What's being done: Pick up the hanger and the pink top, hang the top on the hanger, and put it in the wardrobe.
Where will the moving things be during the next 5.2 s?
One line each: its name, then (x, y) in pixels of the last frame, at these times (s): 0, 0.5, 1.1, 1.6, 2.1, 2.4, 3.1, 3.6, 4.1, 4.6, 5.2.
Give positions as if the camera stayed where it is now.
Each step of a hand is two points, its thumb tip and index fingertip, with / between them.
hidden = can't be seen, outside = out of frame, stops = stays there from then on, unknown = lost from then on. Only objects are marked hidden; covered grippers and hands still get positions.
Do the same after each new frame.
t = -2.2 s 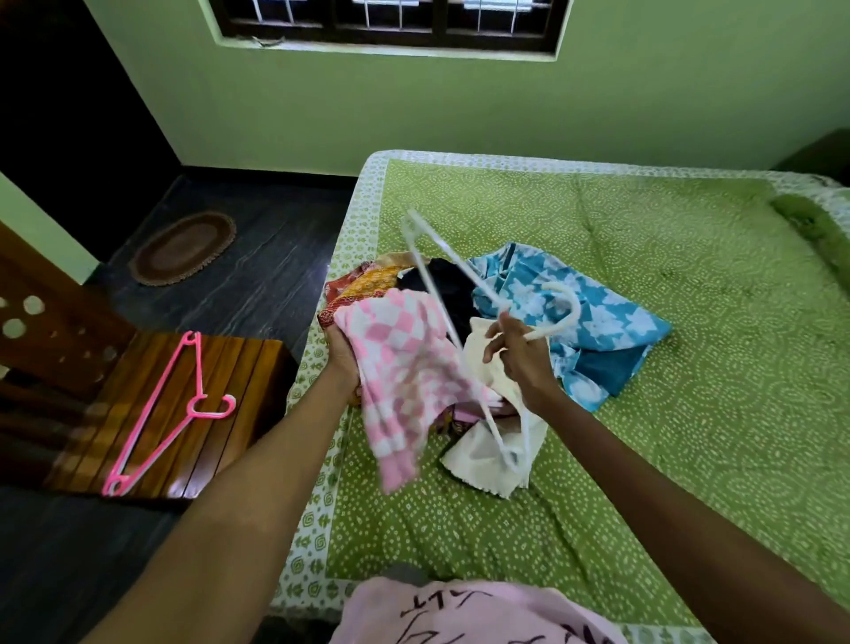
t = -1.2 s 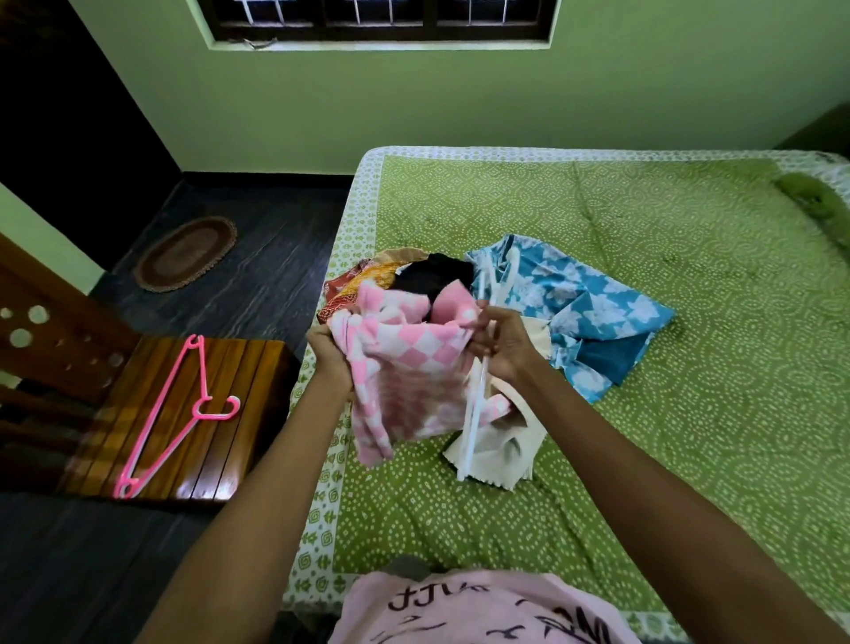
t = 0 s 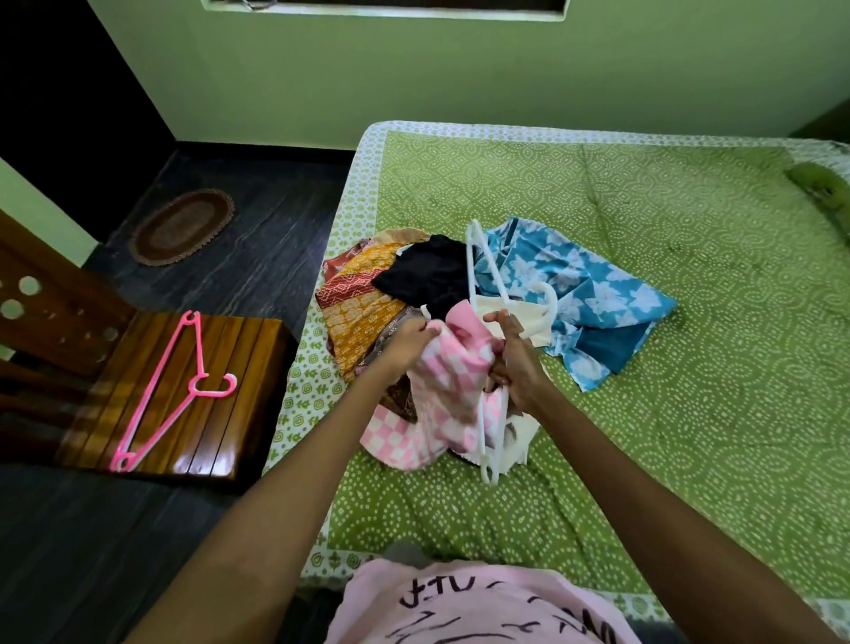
white plastic hanger: (494, 348) (509, 299) (485, 405) (495, 393) (512, 378) (530, 400) (522, 401) (510, 357) (508, 330) (476, 316) (429, 288)
pink and white checkered top: (441, 392) (422, 313) (426, 408) (427, 406) (417, 382) (403, 376) (419, 339) (410, 331) (403, 344) (397, 348) (369, 373)
left hand: (437, 326)/(425, 334) (443, 246)/(432, 252) (443, 367)/(436, 359) (436, 360)/(432, 345) (389, 321)/(395, 311) (383, 302)/(389, 296) (413, 264)/(421, 252) (422, 244)/(421, 243) (425, 260)/(407, 256) (437, 258)/(419, 255) (380, 277)/(368, 291)
right hand: (500, 312)/(483, 328) (521, 258)/(499, 286) (449, 369)/(462, 376) (453, 367)/(469, 375) (509, 327)/(496, 345) (551, 369)/(533, 385) (555, 383)/(533, 392) (556, 344)/(522, 353) (545, 296)/(531, 322) (470, 278)/(476, 299) (465, 343)/(476, 363)

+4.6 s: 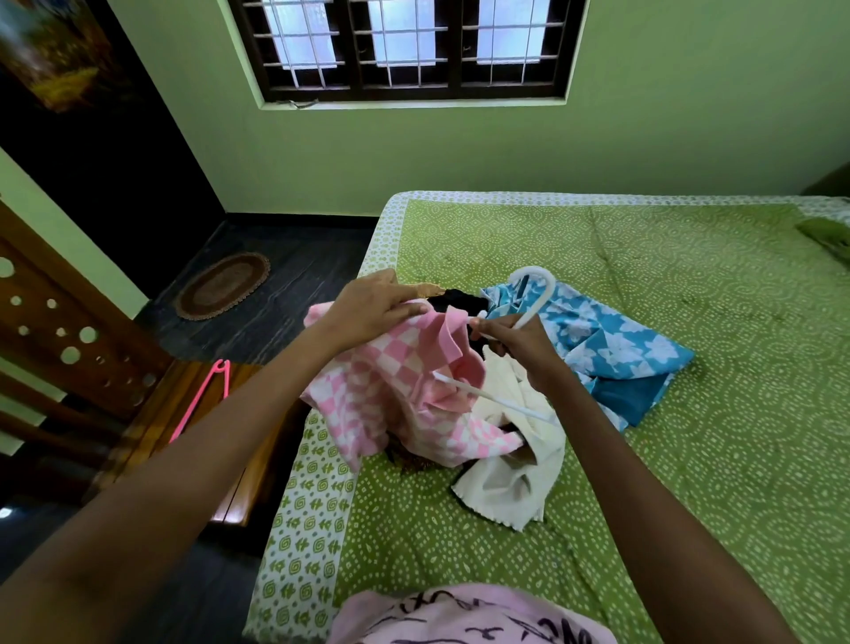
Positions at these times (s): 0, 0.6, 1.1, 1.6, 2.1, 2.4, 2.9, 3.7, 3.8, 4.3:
white plastic hanger: (471, 356) (431, 332) (404, 333) (380, 331) (384, 326) (392, 302) (435, 346) (406, 350) (388, 349) (383, 353)
pink and white checkered top: (398, 385) (374, 410) (373, 406) (391, 402) (385, 410) (358, 408) (377, 418) stops
left hand: (432, 303)/(421, 302) (385, 321)/(377, 335) (341, 321)/(347, 310) (320, 341)/(330, 346) (324, 340)/(334, 342) (332, 317)/(338, 325) (371, 326)/(386, 324) (413, 312)/(376, 341) (385, 308)/(354, 336) (380, 312)/(357, 339)
right hand: (466, 321)/(473, 341) (468, 386)/(479, 405) (452, 363)/(446, 361) (508, 330)/(510, 331) (492, 334)/(485, 329) (491, 288)/(519, 255) (431, 318)/(431, 324) (467, 327)/(468, 316) (552, 323)/(549, 328) (425, 380)/(453, 361)

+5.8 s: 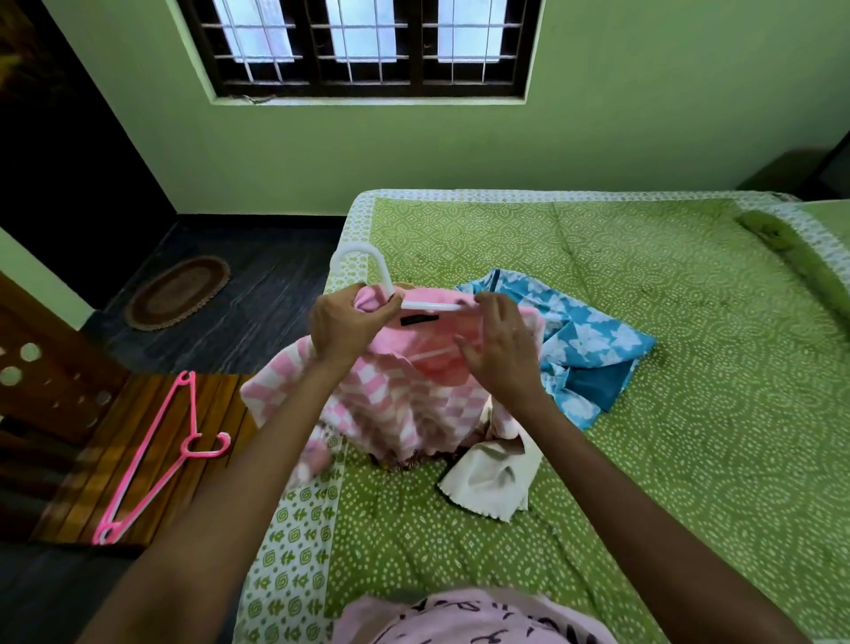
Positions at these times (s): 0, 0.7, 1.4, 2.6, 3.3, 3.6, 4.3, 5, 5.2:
white plastic hanger: (402, 316) (394, 320) (375, 312) (426, 298) (425, 306) (426, 303) (436, 296) (416, 299) (418, 290)
pink and white checkered top: (398, 385) (399, 393) (400, 374) (445, 374) (443, 390) (446, 383) (438, 381) (403, 395) (410, 386)
left hand: (397, 290)/(360, 318) (369, 294)/(369, 314) (362, 295)/(344, 317) (389, 273)/(375, 291) (415, 300)/(415, 286) (395, 217)/(374, 227) (452, 216)/(429, 209) (420, 219)/(420, 206) (420, 213)/(419, 200)
right hand: (466, 338)/(480, 315) (450, 299)/(448, 305) (446, 353)/(444, 347) (531, 305)/(514, 298) (530, 313)/(516, 318) (524, 309)/(517, 313) (493, 289)/(510, 303) (445, 313)/(452, 320) (451, 280)/(467, 284)

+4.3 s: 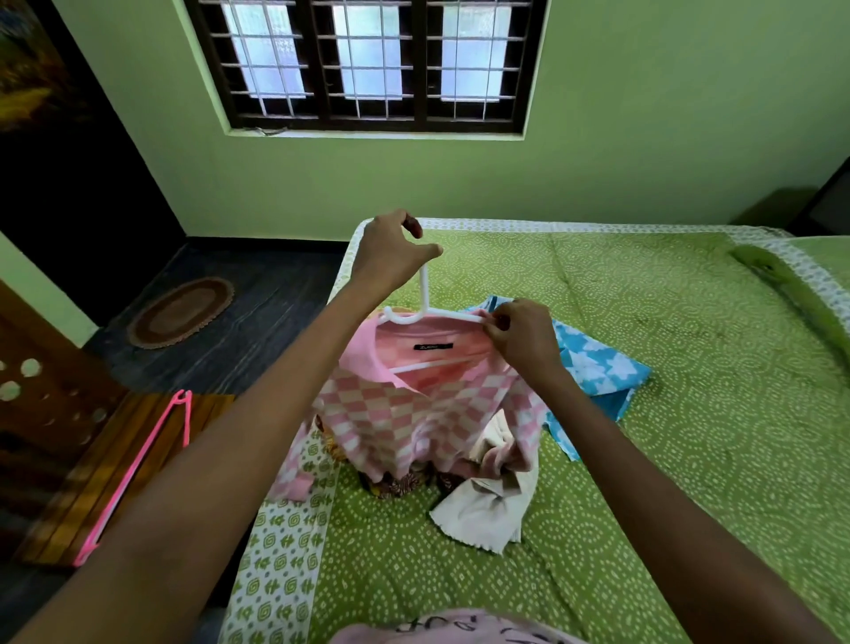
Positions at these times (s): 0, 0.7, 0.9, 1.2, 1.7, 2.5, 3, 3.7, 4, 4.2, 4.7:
white plastic hanger: (424, 321) (404, 324) (406, 316) (418, 303) (409, 309) (418, 298) (448, 213) (471, 191) (484, 184) (511, 183) (567, 213)
pink and white checkered top: (425, 405) (389, 418) (396, 409) (425, 390) (408, 398) (411, 395) (437, 344) (449, 329) (466, 335) (485, 337) (511, 370)
left hand: (440, 246)/(417, 239) (408, 249)/(409, 237) (409, 243)/(408, 231) (425, 227)/(425, 217) (415, 237)/(411, 228) (434, 211)/(424, 194) (317, 178)/(306, 159) (347, 246)/(352, 244) (435, 216)/(427, 194) (449, 180)/(419, 216) (500, 201)/(451, 232)
right hand: (481, 316)/(498, 330) (433, 339)/(439, 346) (438, 307)/(454, 311) (314, 364)/(347, 396) (335, 335)/(349, 360) (436, 259)/(440, 253) (432, 92)/(454, 124) (449, 66)/(487, 101) (459, 45)/(504, 79) (516, 21)/(537, 77) (677, 284)/(724, 309)

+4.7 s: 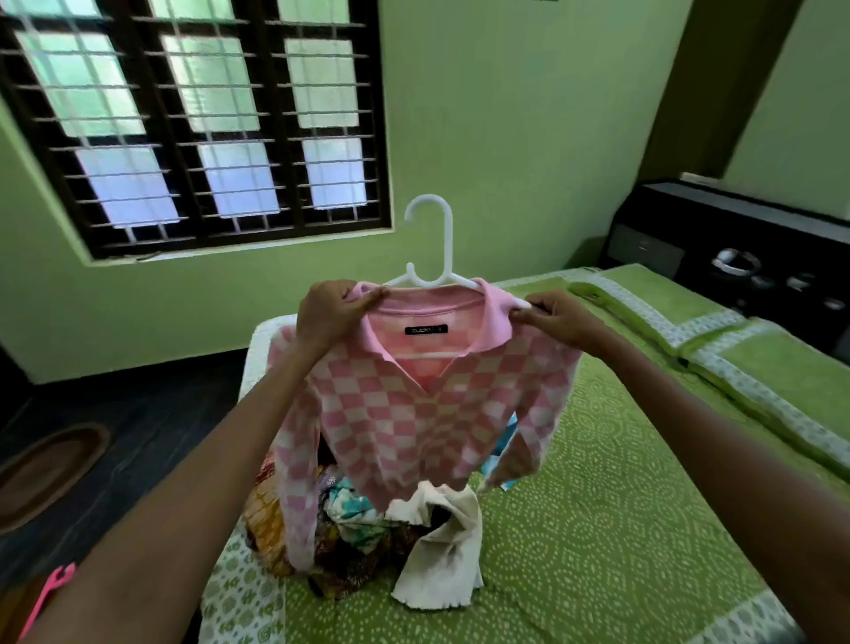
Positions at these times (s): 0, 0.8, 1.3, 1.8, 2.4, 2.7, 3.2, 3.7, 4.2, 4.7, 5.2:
white plastic hanger: (433, 284) outside outside outside hidden hidden hidden hidden hidden hidden hidden
pink and white checkered top: (425, 405) outside outside outside hidden hidden hidden hidden hidden hidden hidden
left hand: (385, 284)/(355, 313) outside outside outside unknown
right hand: (515, 316)/(545, 326) outside outside unknown

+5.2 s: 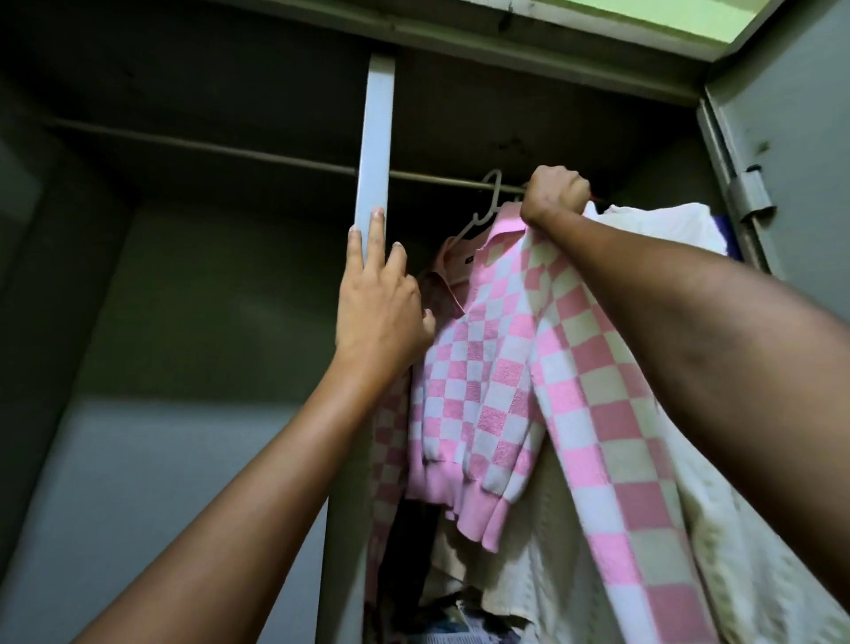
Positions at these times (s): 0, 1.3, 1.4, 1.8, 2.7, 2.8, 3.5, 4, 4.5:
white plastic hanger: (486, 215) (508, 203) (508, 203) (508, 203) (508, 203) hidden hidden hidden hidden
pink and white checkered top: (498, 372) (529, 382) (536, 381) (525, 410) (543, 403) (552, 443) (552, 443) hidden hidden
left hand: (438, 299)/(402, 280) (440, 344)/(412, 332) (429, 395)/(405, 374) (420, 463)/(395, 464) outside outside unknown
right hand: (554, 190)/(547, 189) (590, 292)/(633, 281) (596, 385)/(627, 368) outside outside outside unknown

